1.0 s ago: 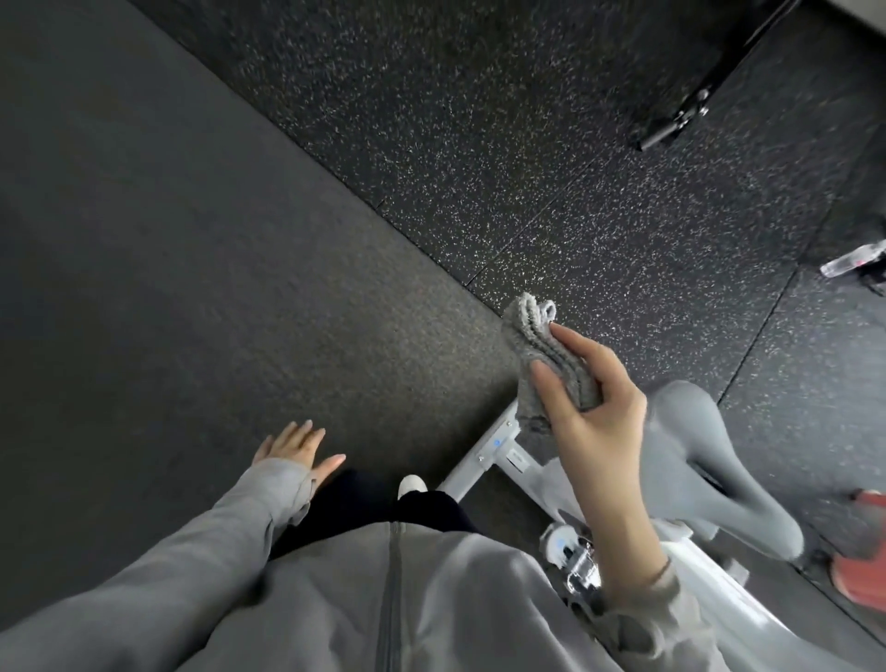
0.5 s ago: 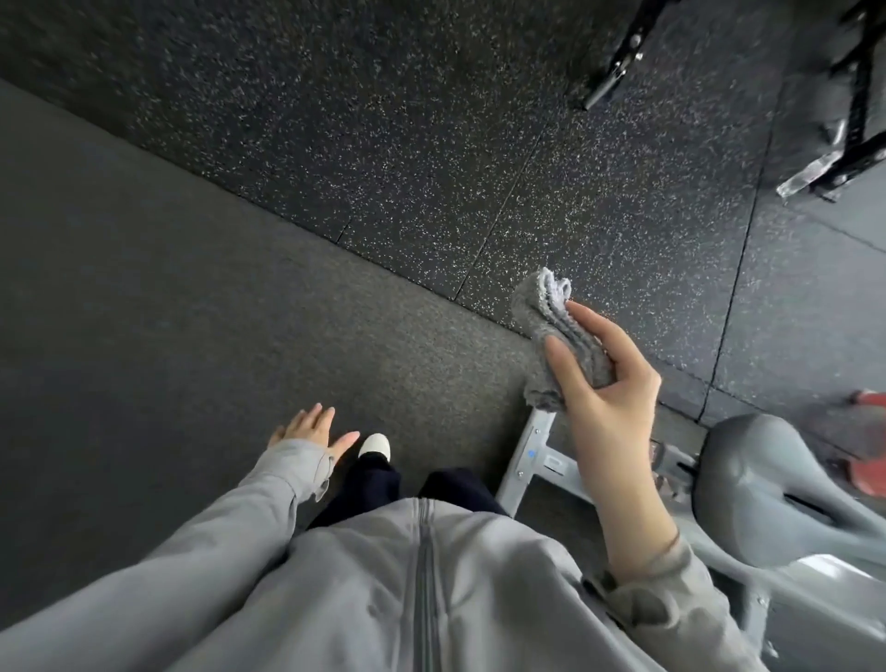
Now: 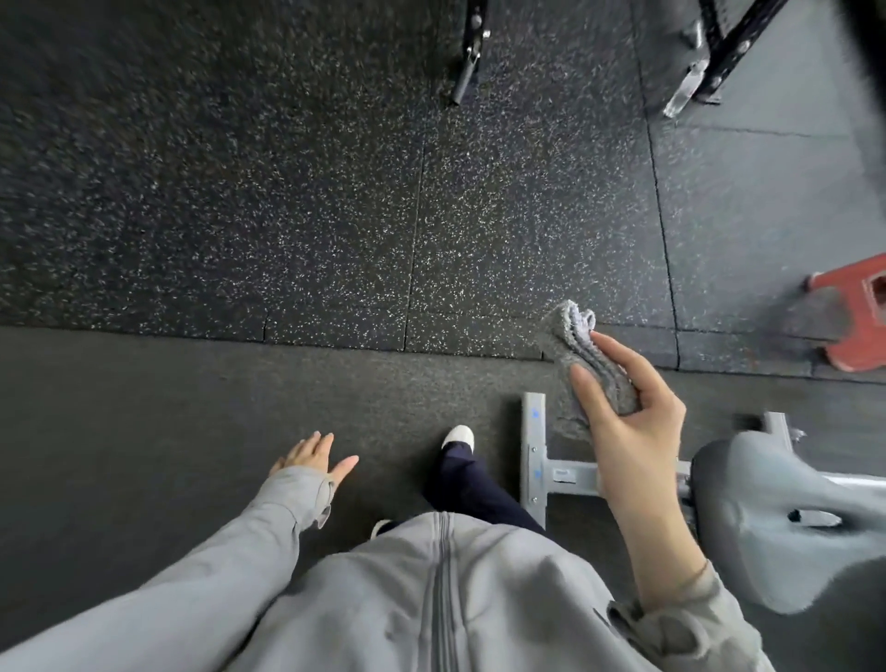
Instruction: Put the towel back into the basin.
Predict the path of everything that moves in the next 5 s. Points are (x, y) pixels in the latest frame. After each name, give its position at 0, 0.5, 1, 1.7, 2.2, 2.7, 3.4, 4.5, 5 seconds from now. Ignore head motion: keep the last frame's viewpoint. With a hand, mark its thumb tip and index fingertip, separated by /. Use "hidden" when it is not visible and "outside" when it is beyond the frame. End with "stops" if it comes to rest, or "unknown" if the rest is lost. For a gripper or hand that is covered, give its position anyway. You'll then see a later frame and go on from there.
gray towel: (587, 366) (764, 222) (825, 77) outside outside outside outside outside outside
left hand: (354, 455)/(329, 432) (484, 260)/(472, 239) (566, 149)/(559, 142) (723, 107)/(752, 120) (875, 105)/(872, 105) outside outside outside outside
right hand: (573, 366)/(588, 339) (750, 220)/(777, 201) (815, 75)/(845, 64) outside outside outside outside outside outside

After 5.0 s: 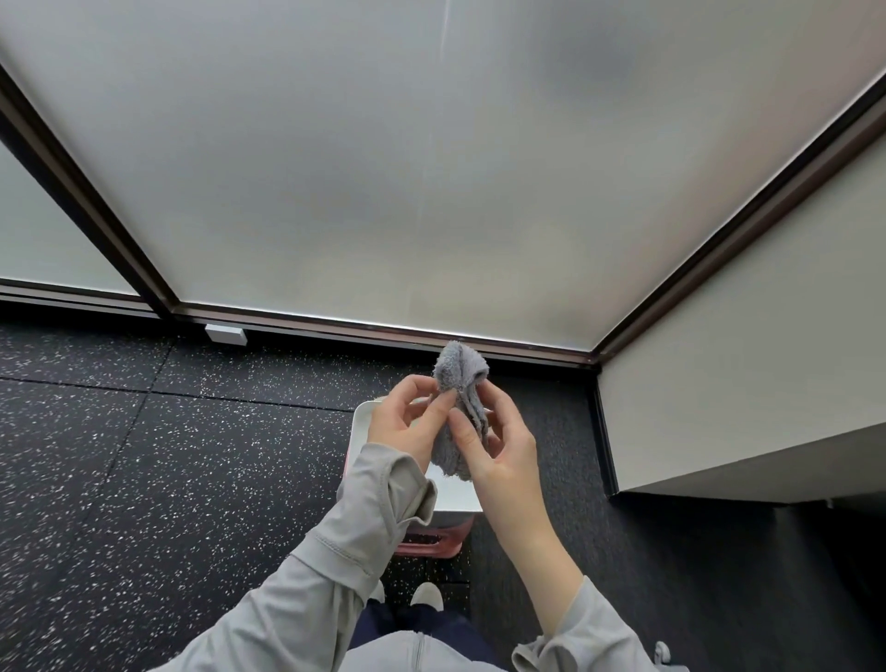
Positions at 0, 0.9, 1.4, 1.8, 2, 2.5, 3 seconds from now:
gray towel: (460, 405) (468, 431) (477, 426) (452, 436) (436, 444) (422, 458) (420, 459)
left hand: (452, 391)/(450, 393) (406, 392)/(410, 395) (453, 445)/(444, 391) (432, 455)/(425, 411) (424, 459)/(417, 422) (408, 477)/(405, 441) (412, 476)/(401, 439)
right hand: (446, 411)/(461, 377) (512, 403)/(495, 392) (507, 404)/(495, 395) (479, 427)/(478, 385) (463, 441)/(446, 428) (440, 470)/(437, 444) (434, 476)/(438, 439)

